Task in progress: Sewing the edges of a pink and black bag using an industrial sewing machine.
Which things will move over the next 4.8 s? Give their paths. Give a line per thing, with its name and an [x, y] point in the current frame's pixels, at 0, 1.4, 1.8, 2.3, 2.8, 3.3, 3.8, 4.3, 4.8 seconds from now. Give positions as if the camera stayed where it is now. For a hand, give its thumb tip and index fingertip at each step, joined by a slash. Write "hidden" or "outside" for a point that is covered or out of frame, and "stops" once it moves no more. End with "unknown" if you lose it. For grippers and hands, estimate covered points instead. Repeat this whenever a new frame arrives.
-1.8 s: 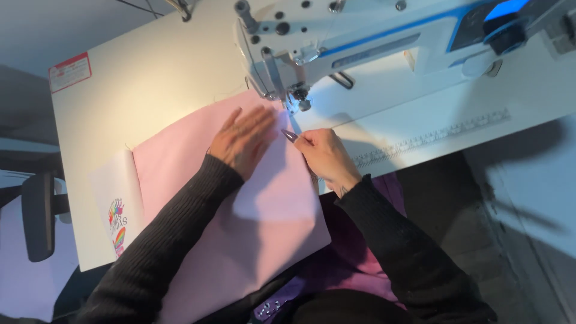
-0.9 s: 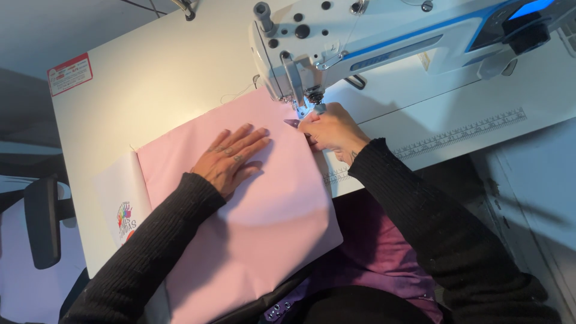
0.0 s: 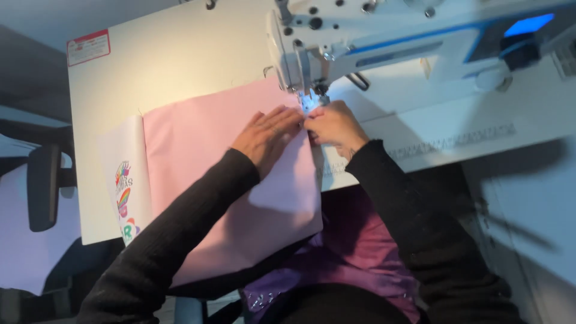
pink and black bag with white printed panel: [220, 180] [211, 181] [210, 178] [212, 172] [218, 177] [218, 176] [218, 177] [209, 170] [209, 169]
left hand: [289, 140]/[302, 118] [282, 126]/[296, 111] [282, 123]/[299, 110] [283, 130]/[298, 116] [261, 141]/[276, 127] [227, 151]/[244, 133] [162, 205]/[115, 222] [142, 217]/[129, 226] [304, 196]/[285, 157]
right hand: [298, 124]/[306, 126] [305, 145]/[310, 156] [304, 143]/[308, 153] [309, 142]/[307, 155] [301, 122]/[302, 128] [301, 126]/[303, 129] [305, 134]/[305, 137] [303, 145]/[302, 145] [306, 140]/[307, 144]

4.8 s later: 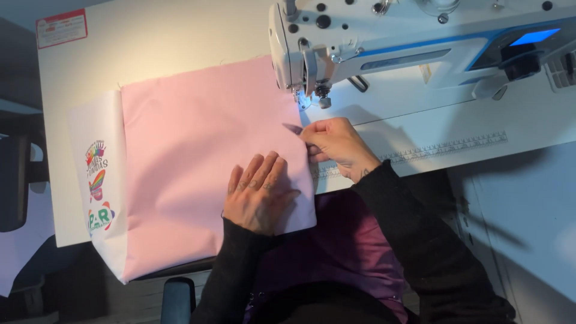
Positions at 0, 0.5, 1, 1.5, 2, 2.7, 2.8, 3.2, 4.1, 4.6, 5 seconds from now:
pink and black bag with white printed panel: [198, 167] [196, 163] [196, 158] [195, 165] [199, 164] [197, 165] [199, 163] [194, 150] [190, 167] [188, 163] [189, 162]
left hand: [298, 195]/[280, 156] [276, 173]/[278, 160] [274, 177]/[278, 167] [251, 192]/[249, 156] [213, 205]/[224, 177] [287, 142]/[293, 108] [290, 144]/[297, 110] [284, 143]/[294, 113] [286, 148]/[294, 129] [284, 138]/[288, 127] [282, 126]/[301, 111]
right hand: [302, 138]/[302, 141] [292, 119]/[286, 131] [291, 128]/[296, 134] [293, 134]/[299, 134] [300, 147]/[296, 155] [292, 143]/[301, 151] [295, 142]/[304, 148] [304, 147]/[308, 135] [308, 127]/[293, 108] [303, 142]/[288, 122] [299, 149]/[293, 133]

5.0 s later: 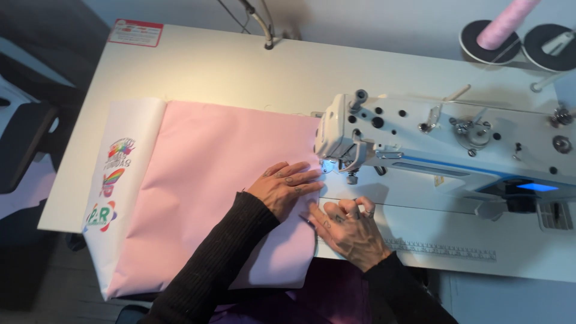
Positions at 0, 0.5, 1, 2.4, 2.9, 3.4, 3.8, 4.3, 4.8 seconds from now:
pink and black bag with white printed panel: [209, 196] [207, 189] [213, 190] [213, 205] [228, 196] [232, 206] [203, 220] [214, 200] [209, 207]
left hand: [304, 191]/[326, 185] [301, 192]/[319, 186] [303, 186]/[320, 182] [309, 205]/[316, 190] [309, 193]/[309, 182] [316, 220]/[325, 203] [311, 216]/[318, 196] [308, 208]/[314, 190] [307, 209]/[313, 192]
right hand: [314, 220]/[313, 203] [312, 236]/[306, 214] [322, 227]/[317, 204] [312, 250]/[310, 232] unknown

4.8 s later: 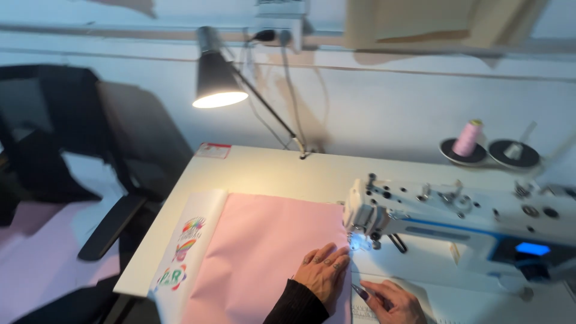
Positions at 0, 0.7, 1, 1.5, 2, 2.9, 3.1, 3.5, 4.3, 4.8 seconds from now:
pink and black bag with white printed panel: [256, 264] [267, 253] [266, 252] [256, 252] [254, 253] [260, 252] [261, 252] [263, 255] [265, 249] [270, 252]
left hand: [342, 272]/[347, 259] [348, 267]/[355, 251] [347, 264]/[358, 253] [342, 263]/[353, 252] [344, 266]/[349, 259] [342, 265]/[352, 257] [343, 265]/[353, 256] [343, 263]/[354, 252] [342, 264]/[347, 246] [271, 247]/[272, 222]
right hand: [370, 300]/[363, 283] [359, 302]/[353, 283] [356, 301]/[351, 285] [355, 307]/[346, 288] [352, 307]/[342, 288] [358, 305]/[349, 288] [358, 307]/[348, 290] [360, 300]/[351, 285] stops

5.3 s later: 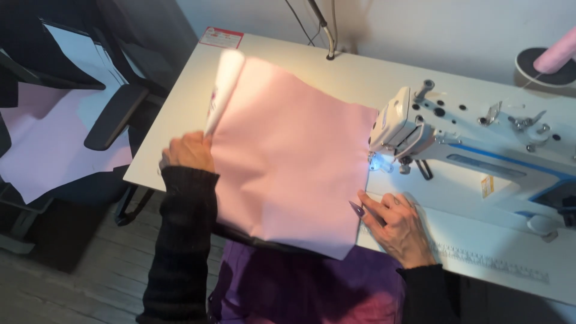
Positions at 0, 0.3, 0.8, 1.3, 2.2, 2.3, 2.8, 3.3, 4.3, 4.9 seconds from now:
pink and black bag with white printed panel: [275, 155] [277, 152] [274, 152] [271, 150] [284, 141] [283, 139] [274, 151] [276, 147] [275, 142] [276, 147]
left hand: [211, 143]/[206, 144] [224, 108]/[212, 98] [377, 214]/[357, 188] [353, 182]/[345, 183] [345, 184]/[353, 161] [344, 186]/[358, 163] [352, 178]/[371, 164] [348, 183]/[367, 167] [345, 184]/[364, 159] [347, 175]/[358, 163]
right hand: [359, 212]/[356, 196] [358, 210]/[354, 191] [401, 205]/[391, 197] [405, 198]/[395, 208] [366, 166]/[369, 174] [366, 169]/[367, 175] [363, 176]/[365, 186] [365, 184]/[367, 188] [391, 175]/[369, 154] [382, 204]/[371, 190]

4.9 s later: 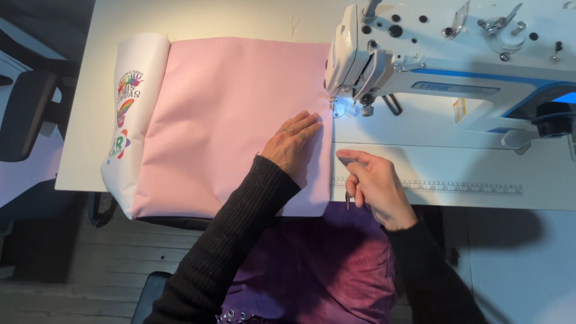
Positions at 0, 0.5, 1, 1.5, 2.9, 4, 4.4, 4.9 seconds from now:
pink and black bag with white printed panel: [221, 128] [222, 134] [224, 126] [223, 129] [216, 125] [218, 132] [219, 132] [219, 141]
left hand: [310, 140]/[319, 122] [311, 134]/[319, 124] [303, 139]/[319, 123] [309, 147]/[335, 131] [310, 143]/[328, 130] [308, 117]/[323, 101] [317, 136]/[327, 113] [322, 155]/[327, 127]
right hand: [351, 166]/[338, 152] [337, 143]/[331, 160] [330, 142]/[330, 151] [326, 147]/[329, 153] [353, 130]/[327, 113] [346, 143]/[328, 126] [349, 143]/[330, 124] [344, 171]/[335, 169]

